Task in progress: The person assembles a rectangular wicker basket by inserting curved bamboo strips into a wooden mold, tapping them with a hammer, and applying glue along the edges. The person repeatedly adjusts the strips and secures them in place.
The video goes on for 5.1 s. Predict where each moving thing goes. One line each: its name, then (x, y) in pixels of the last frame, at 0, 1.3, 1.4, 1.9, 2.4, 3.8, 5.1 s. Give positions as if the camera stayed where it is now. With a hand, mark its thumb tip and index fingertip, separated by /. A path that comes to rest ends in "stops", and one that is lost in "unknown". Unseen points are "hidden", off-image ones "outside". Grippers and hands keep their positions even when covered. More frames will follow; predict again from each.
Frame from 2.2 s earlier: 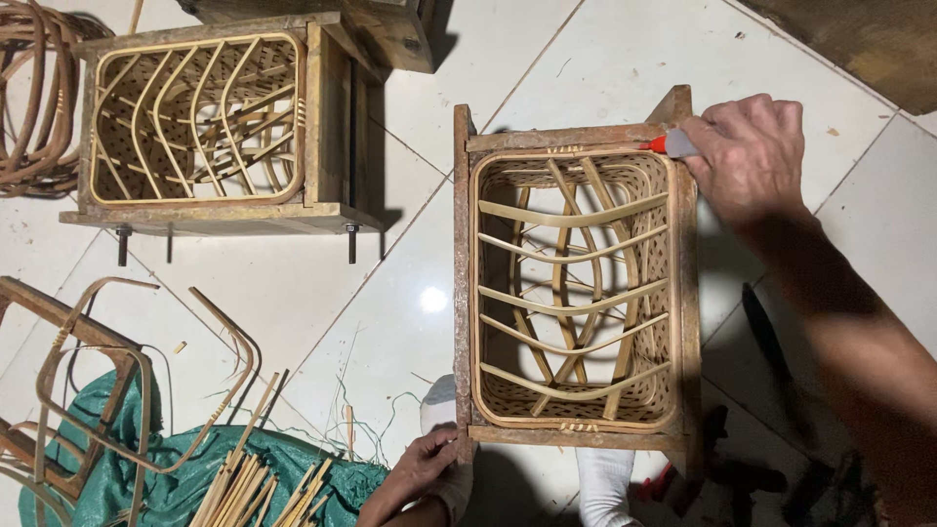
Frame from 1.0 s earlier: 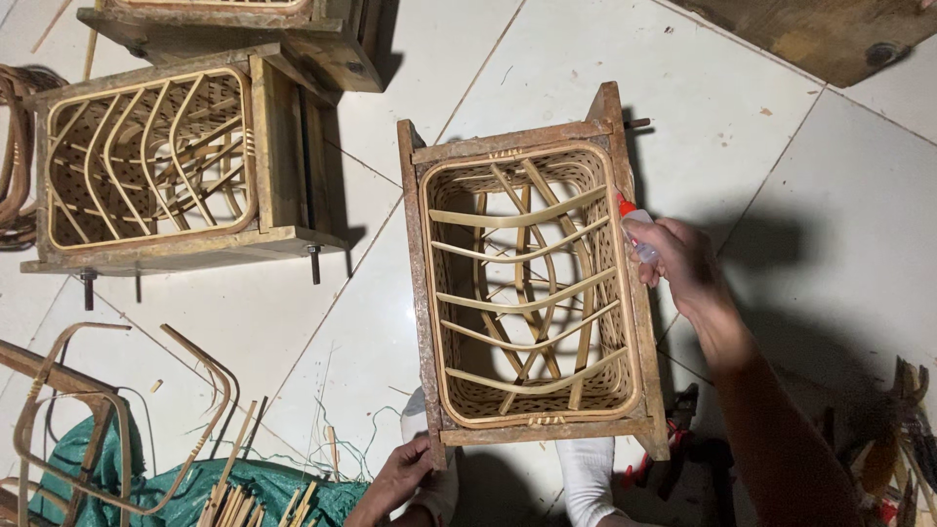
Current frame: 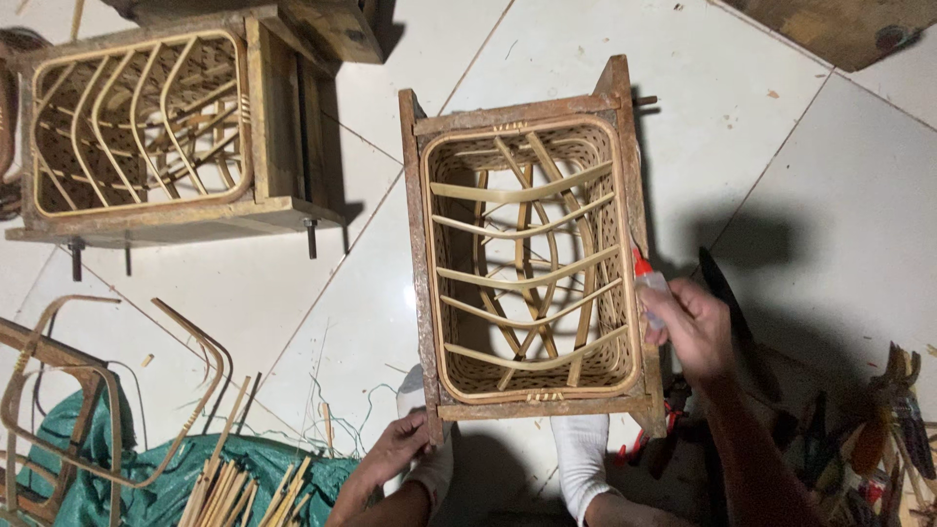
small glue bottle with red cap: (651, 290) (653, 373) (655, 386) (679, 453) (684, 430) (628, 423) (545, 432)
right hand: (647, 290)/(642, 301) (649, 376)/(648, 391) (651, 390)/(650, 403) (670, 469)/(673, 445) (690, 456)/(689, 412) (642, 449)/(634, 410) (552, 457)/(540, 421)

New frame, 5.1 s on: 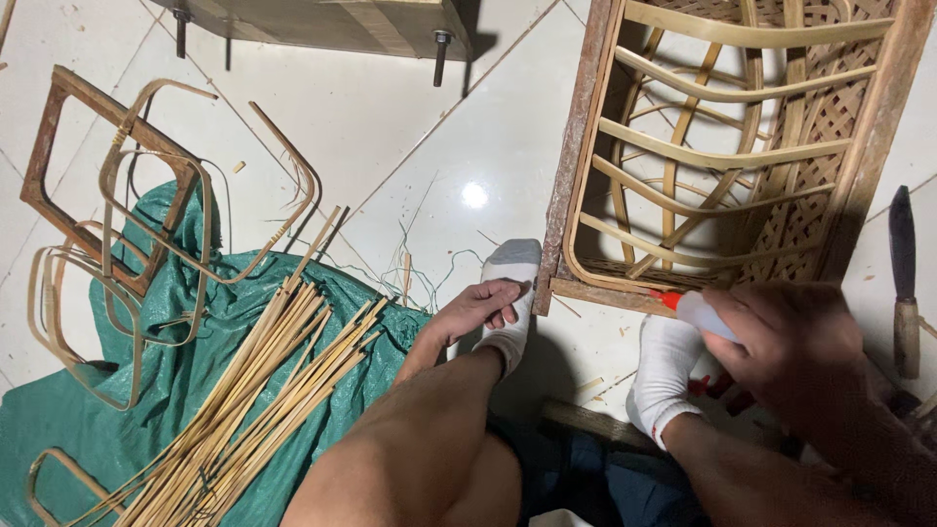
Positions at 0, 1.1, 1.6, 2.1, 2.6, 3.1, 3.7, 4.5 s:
small glue bottle with red cap: (700, 313) (611, 192) (599, 172) (607, 132) (619, 56) (628, 37) outside outside
right hand: (698, 341)/(700, 299) (645, 191)/(605, 169) (619, 167)/(580, 153) (641, 121)/(581, 109) (670, 48)/(604, 30) (674, 24)/(624, 4) outside outside

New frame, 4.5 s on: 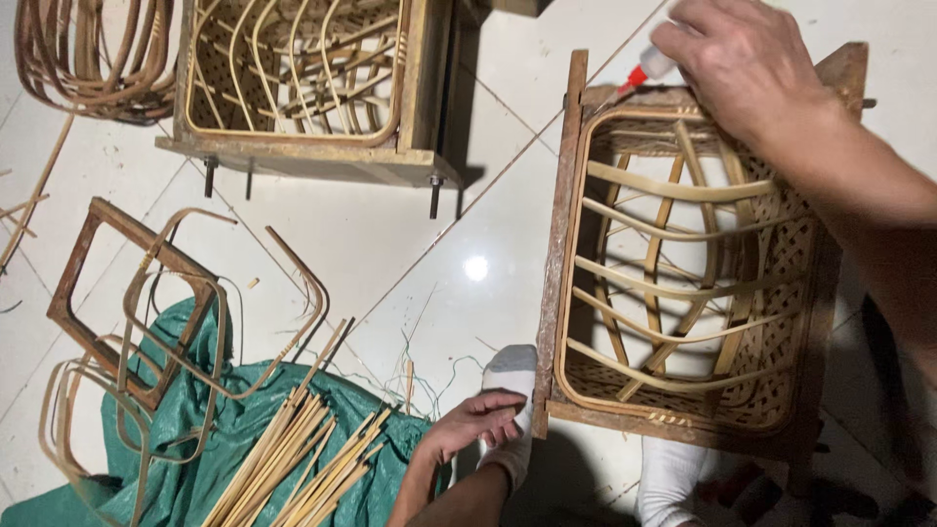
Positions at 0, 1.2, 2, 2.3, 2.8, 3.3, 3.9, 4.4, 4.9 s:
small glue bottle with red cap: (656, 62) (706, 105) (764, 114) (827, 111) (863, 108) (892, 132) (845, 229) (840, 270) (824, 286)
left hand: (511, 411)/(522, 404) (513, 405)/(523, 401) (512, 400)/(524, 397) (508, 398)/(520, 395) (507, 397)/(517, 398) (500, 396)/(512, 395) stops
right hand: (681, 54)/(656, 31) (729, 125)/(726, 84) (778, 134)/(786, 93) (832, 126)/(846, 95) (871, 119)/(884, 93) (903, 149)/(915, 126) (854, 225)/(822, 226) (848, 266)/(821, 272) (829, 284)/(808, 299)

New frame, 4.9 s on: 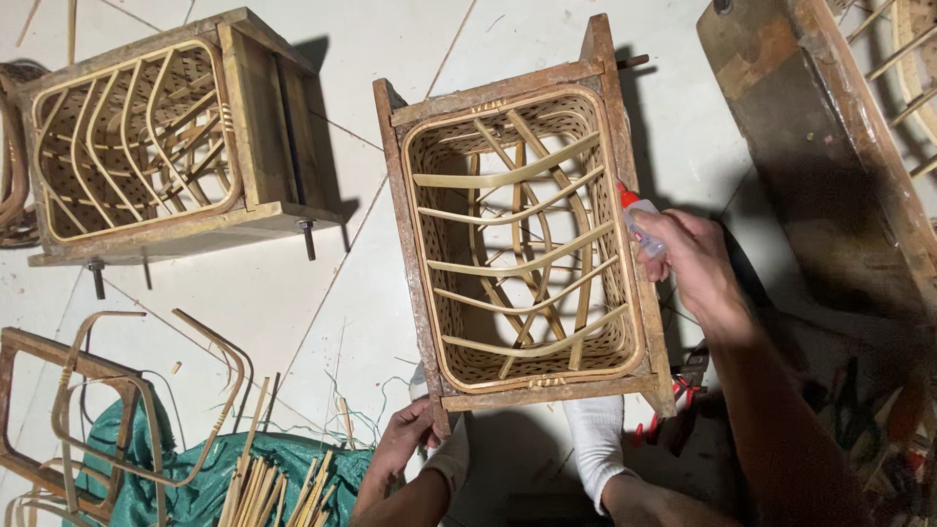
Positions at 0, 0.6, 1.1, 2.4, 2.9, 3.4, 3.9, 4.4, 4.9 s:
small glue bottle with red cap: (643, 222) (643, 187) (649, 269) (669, 380) (687, 418) (673, 405) (655, 406) (621, 408) (582, 400)
right hand: (642, 220)/(639, 236) (639, 180)/(636, 200) (650, 267)/(646, 285) (674, 381)/(664, 393) (675, 440)/(695, 400) (685, 419)/(684, 394) (669, 428)/(662, 396) (636, 428)/(625, 394) (600, 420)/(587, 388)

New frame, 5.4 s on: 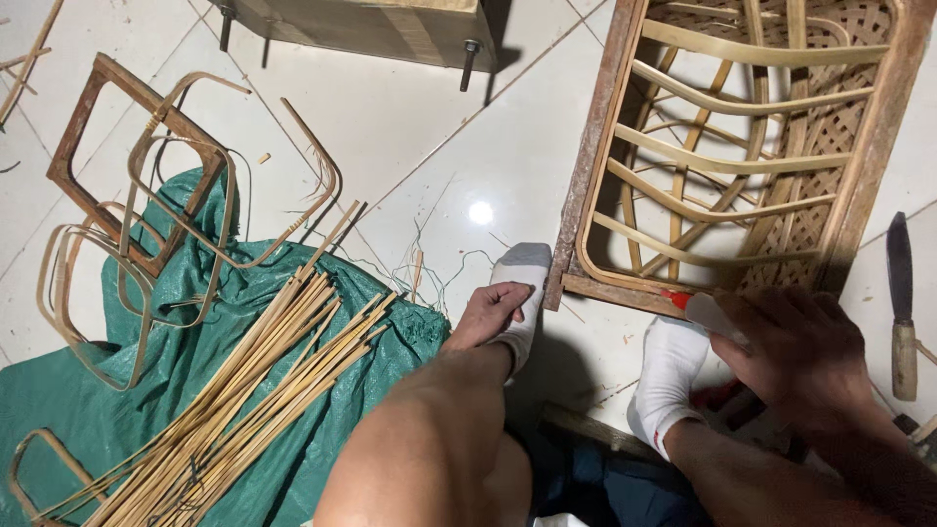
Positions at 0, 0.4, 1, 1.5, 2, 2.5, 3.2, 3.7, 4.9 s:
small glue bottle with red cap: (707, 313) (674, 302) (652, 181) (611, 173) (618, 106) (619, 84) (642, 0) outside outside
left hand: (525, 289)/(531, 299) (525, 290)/(530, 302) (523, 281)/(527, 299) (515, 271)/(524, 291) stops
right hand: (718, 337)/(718, 290) (687, 332)/(690, 286) (654, 222)/(646, 160) (630, 160)/(605, 145) (651, 84)/(604, 73) (651, 80)/(604, 56) outside outside outside

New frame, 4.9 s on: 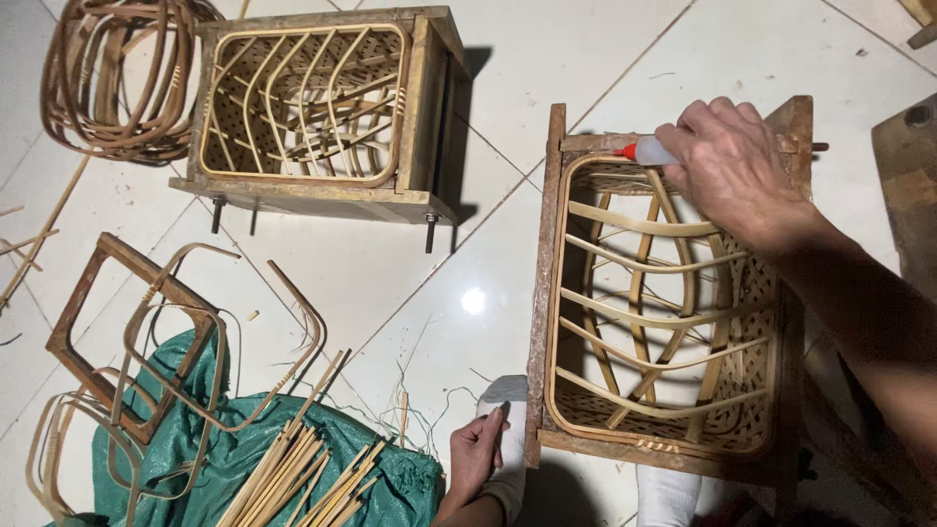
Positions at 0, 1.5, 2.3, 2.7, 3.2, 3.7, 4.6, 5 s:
small glue bottle with red cap: (653, 151) (778, 156) (844, 253) (807, 273) (818, 267) (802, 317) (790, 413) (775, 400)
left hand: (497, 412)/(510, 432) (497, 410)/(510, 431) (494, 403)/(506, 422) (491, 403)/(502, 424) (488, 404)/(498, 434) (487, 404)/(496, 431) (485, 405)/(490, 438) (484, 405)/(488, 440)
right hand: (675, 161)/(665, 134) (806, 168)/(792, 139) (845, 272)/(828, 256) (813, 269)/(788, 274) (826, 267)/(792, 267) (812, 314)/(787, 316) (794, 414)/(774, 421) (784, 403)/(764, 411)

